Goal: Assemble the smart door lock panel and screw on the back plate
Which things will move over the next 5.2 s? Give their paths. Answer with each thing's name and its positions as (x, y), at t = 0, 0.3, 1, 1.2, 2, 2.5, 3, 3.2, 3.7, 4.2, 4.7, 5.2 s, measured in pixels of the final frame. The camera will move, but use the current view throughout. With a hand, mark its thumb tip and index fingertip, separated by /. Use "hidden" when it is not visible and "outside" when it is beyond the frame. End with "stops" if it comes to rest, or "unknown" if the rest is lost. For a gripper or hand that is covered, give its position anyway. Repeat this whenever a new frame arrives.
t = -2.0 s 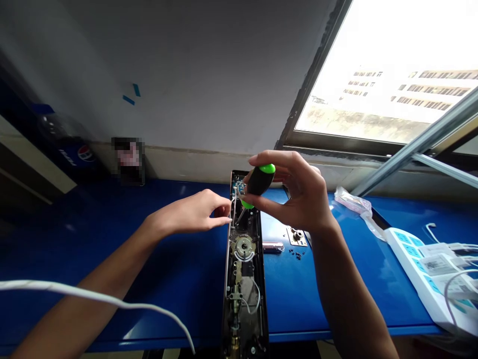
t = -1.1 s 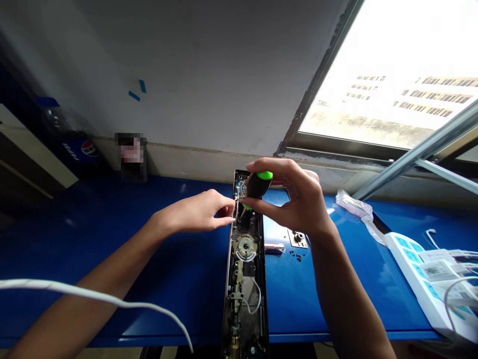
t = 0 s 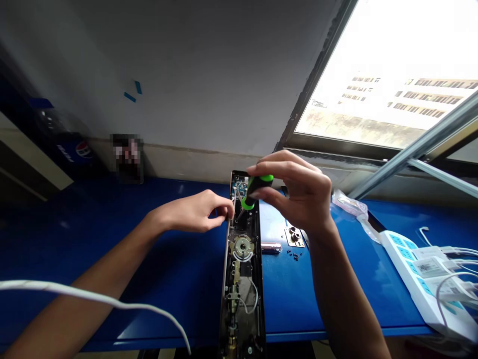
green and black screwdriver: (253, 192) (251, 191) (250, 195) (251, 195) (249, 192) (249, 195) (251, 197) (247, 195) (247, 200) (295, 186) (289, 203) (304, 181)
right hand: (255, 192)/(249, 168) (257, 190)/(247, 166) (261, 189)/(251, 166) (262, 189)/(249, 167) (260, 188)/(244, 166) (254, 195)/(242, 170) (244, 206)/(239, 177) (249, 200)/(235, 171) (244, 215)/(231, 186) (284, 197)/(282, 163) (287, 207)/(279, 194) (297, 182)/(298, 155)

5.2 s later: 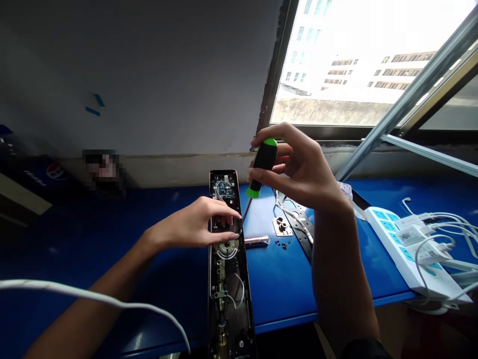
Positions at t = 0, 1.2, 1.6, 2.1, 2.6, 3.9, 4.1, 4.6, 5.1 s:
green and black screwdriver: (260, 174) (250, 169) (247, 171) (246, 170) (238, 182) (225, 190) (224, 192) (229, 190) (227, 187)
left hand: (238, 237)/(244, 222) (234, 231)/(232, 227) (235, 230)/(235, 227) (232, 229)/(234, 214) (223, 220)/(228, 218) (220, 222)/(212, 220) (219, 222)/(209, 221) stops
right hand: (252, 176)/(252, 149) (244, 172)/(250, 144) (240, 173)/(241, 143) (240, 182)/(239, 142) (235, 191)/(227, 168) (229, 190)/(210, 172) (233, 189)/(211, 173) (236, 190)/(218, 172) (239, 177)/(215, 163)

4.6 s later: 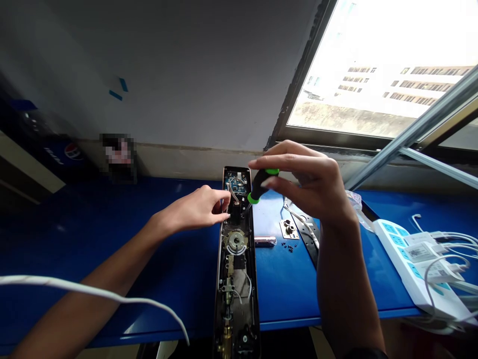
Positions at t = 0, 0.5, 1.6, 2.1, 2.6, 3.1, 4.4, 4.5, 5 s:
right hand: (263, 187)/(251, 167) (267, 175)/(247, 158) (267, 175)/(246, 159) (259, 181)/(248, 161) (267, 174)/(247, 157) (257, 187)/(244, 167) (251, 205)/(247, 185) (250, 204)/(247, 184) (255, 196)/(251, 173)

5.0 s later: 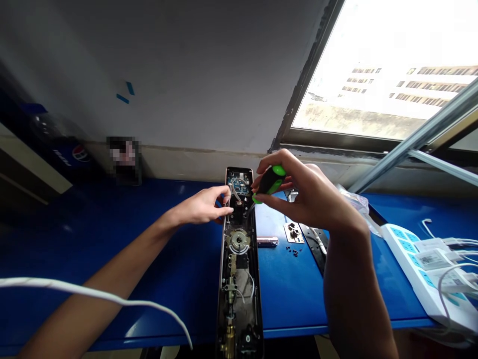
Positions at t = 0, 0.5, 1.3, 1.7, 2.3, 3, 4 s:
green and black screwdriver: (267, 185) (260, 182) (265, 178) (259, 180) (283, 166) (283, 215) (269, 254)
open smart door lock panel: (240, 256) (237, 246) (239, 241) (242, 239) stops
left hand: (236, 212)/(225, 205) (238, 217)/(225, 208) (238, 237)/(227, 216) (239, 233)/(228, 212) (239, 226)/(228, 210) (262, 230)/(269, 217) (278, 243)/(276, 242)
right hand: (261, 199)/(257, 176) (255, 194)/(251, 170) (259, 189)/(254, 165) (254, 192)/(247, 173) (274, 177)/(277, 155) (279, 215)/(280, 211) (297, 226)/(295, 222)

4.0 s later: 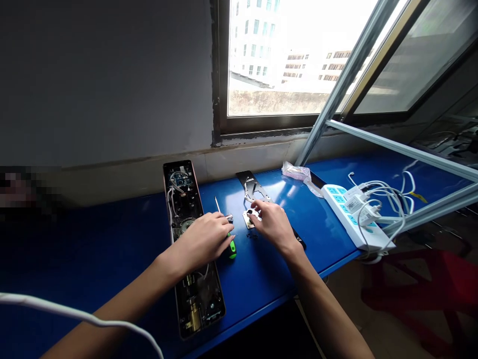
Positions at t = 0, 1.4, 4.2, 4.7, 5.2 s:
green and black screwdriver: (230, 242) (230, 242) (261, 191) (233, 181) (190, 192)
left hand: (233, 237)/(233, 236) (170, 236)/(183, 222) unknown
right hand: (251, 213)/(250, 210) (185, 231)/(184, 229) (250, 189)/(261, 181) (213, 177)/(235, 168) (167, 198)/(189, 173)

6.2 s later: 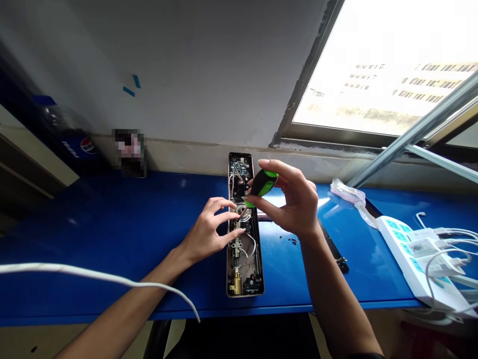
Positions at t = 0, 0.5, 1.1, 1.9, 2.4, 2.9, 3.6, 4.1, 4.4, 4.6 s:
green and black screwdriver: (259, 188) (253, 197) (244, 207) (249, 210) (244, 204) (243, 206) (242, 203) (241, 204) (241, 200) (281, 190)
left hand: (241, 229)/(241, 219) (238, 238)/(238, 223) (235, 236)/(237, 220) (228, 221)/(233, 215) stops
right hand: (251, 199)/(262, 164) (245, 209)/(256, 174) (246, 216)/(236, 191) (250, 212)/(244, 191) (254, 203)/(239, 181) (255, 207)/(242, 181) (249, 206)/(234, 176) (235, 215)/(229, 186) (241, 212)/(237, 174) (266, 205)/(289, 161)

